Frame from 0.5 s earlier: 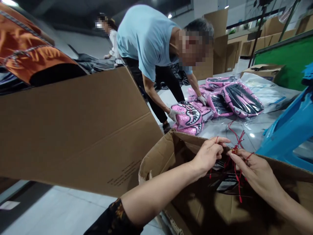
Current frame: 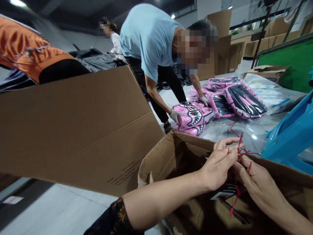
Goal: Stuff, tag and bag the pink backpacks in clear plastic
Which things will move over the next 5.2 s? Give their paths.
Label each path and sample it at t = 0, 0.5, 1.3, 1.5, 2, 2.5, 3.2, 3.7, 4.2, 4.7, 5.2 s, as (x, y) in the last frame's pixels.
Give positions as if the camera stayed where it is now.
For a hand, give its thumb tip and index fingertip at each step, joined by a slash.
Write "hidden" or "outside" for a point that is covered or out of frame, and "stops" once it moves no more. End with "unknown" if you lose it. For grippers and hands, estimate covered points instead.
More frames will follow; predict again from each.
bunch of black hang tags with red strings: (232, 183) (233, 184) (240, 193) (243, 201) (236, 195) (236, 197) (235, 203) (232, 204) (233, 205) (233, 210) (219, 198)
yellow rubber band: hidden hidden hidden (237, 160) (238, 159) (240, 165) (239, 166) (234, 171) (239, 171) (237, 168) (224, 163)
left hand: (237, 150)/(249, 147) (240, 145)/(238, 136) (252, 172)/(253, 176) (245, 174)/(244, 176) (251, 171)/(240, 184) (248, 174)/(242, 182) (248, 178)/(243, 189) (244, 179)/(239, 189) (245, 183)/(245, 192) (246, 179)/(241, 190) (227, 171)/(228, 179)
right hand: (230, 161)/(229, 165) (233, 160)/(232, 168) (245, 166)/(234, 161) (241, 167)/(239, 170) (238, 164)/(233, 161) (251, 163)/(253, 176) (232, 168)/(244, 172) (248, 167)/(249, 173) (249, 169)/(249, 169) (245, 165)/(247, 169) (218, 200)/(226, 206)

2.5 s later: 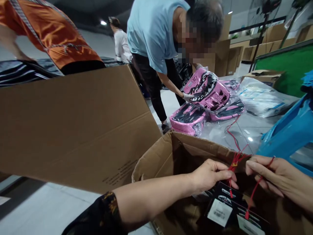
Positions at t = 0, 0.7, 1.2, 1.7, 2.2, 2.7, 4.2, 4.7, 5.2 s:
bunch of black hang tags with red strings: (230, 196) (229, 202) (225, 203) (226, 204) (226, 209) (214, 198) (218, 189) (221, 185) (224, 190)
yellow rubber band: (234, 165) (233, 167) (228, 171) (233, 171) (231, 168) (220, 164) (221, 159) (225, 161) (228, 163)
left hand: (241, 173)/(236, 182) (241, 177)/(237, 188) (237, 178)/(233, 188) (238, 182)/(238, 191) (239, 179)/(234, 190) (222, 171)/(223, 179) (225, 163)/(225, 173) (231, 167)/(231, 177) (235, 170)/(233, 179)
right hand: (244, 163)/(246, 176) (227, 168)/(238, 172) (241, 167)/(243, 174) (243, 169)/(242, 169) (239, 165)/(241, 169) (212, 199)/(220, 206) (236, 207)/(252, 227) (223, 187)/(234, 205) (225, 180)/(234, 198)

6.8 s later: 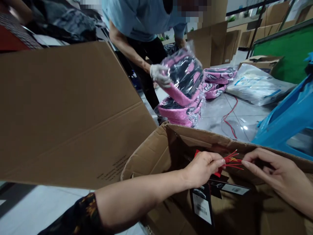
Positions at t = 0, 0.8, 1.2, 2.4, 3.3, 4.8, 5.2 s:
bunch of black hang tags with red strings: (213, 183) (204, 179) (213, 182) (218, 190) (214, 197) (214, 179) (205, 166)
left hand: (228, 160)/(224, 172) (220, 155)/(213, 168) (229, 154)/(229, 167) (241, 166)/(235, 181) (236, 175)/(233, 187) (236, 155)/(230, 167) (219, 137)/(216, 148)
right hand: (243, 164)/(243, 166) (266, 154)/(267, 156) (254, 153)/(243, 142) (281, 98)/(272, 95) (208, 133)/(204, 139) (226, 121)/(223, 116) (227, 139)/(223, 138)

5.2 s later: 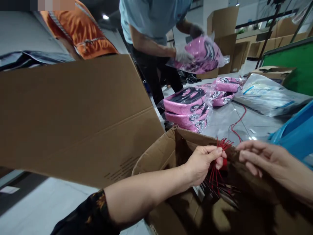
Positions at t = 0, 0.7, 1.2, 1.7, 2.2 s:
bunch of black hang tags with red strings: (215, 178) (229, 176) (216, 167) (217, 180) (231, 198)
left hand: (231, 148)/(227, 158) (242, 163)/(240, 167) (230, 143)/(229, 151) (231, 144)/(227, 154) (251, 170)/(248, 188)
right hand: (239, 151)/(234, 149) (232, 152)/(237, 158) (235, 147)/(234, 144) (234, 154)/(234, 163) (243, 161)/(242, 166)

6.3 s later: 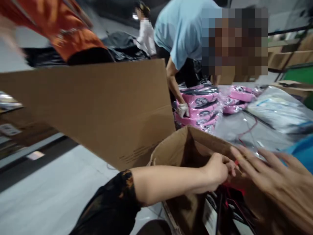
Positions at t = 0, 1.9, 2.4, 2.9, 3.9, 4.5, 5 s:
bunch of black hang tags with red strings: (225, 199) (213, 173) (211, 189) (218, 176) (223, 184) (205, 177) (221, 185)
yellow rubber band: hidden hidden (229, 157) (228, 155) (226, 149) (238, 159) (228, 153)
left hand: (231, 163)/(233, 172) (220, 138)/(223, 138) (226, 154)/(229, 159) (228, 136)/(228, 140) (220, 146)/(225, 146) (237, 156)/(237, 161) (221, 150)/(225, 150)

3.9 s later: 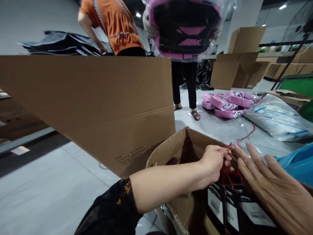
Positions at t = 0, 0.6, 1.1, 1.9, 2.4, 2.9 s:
bunch of black hang tags with red strings: (230, 193) (210, 184) (228, 193) (232, 195) (222, 198) (223, 186)
yellow rubber band: (233, 155) (244, 167) (234, 159) (247, 154) (243, 152) (240, 149)
left hand: (227, 152)/(232, 153) (248, 164)/(247, 169) (227, 156)/(232, 156) (254, 154)/(250, 155) (230, 163)/(235, 165) (247, 153)/(241, 150)
right hand: (257, 187)/(231, 163) (261, 188)/(242, 180) (262, 188)/(235, 168) (258, 195)/(243, 169) unknown

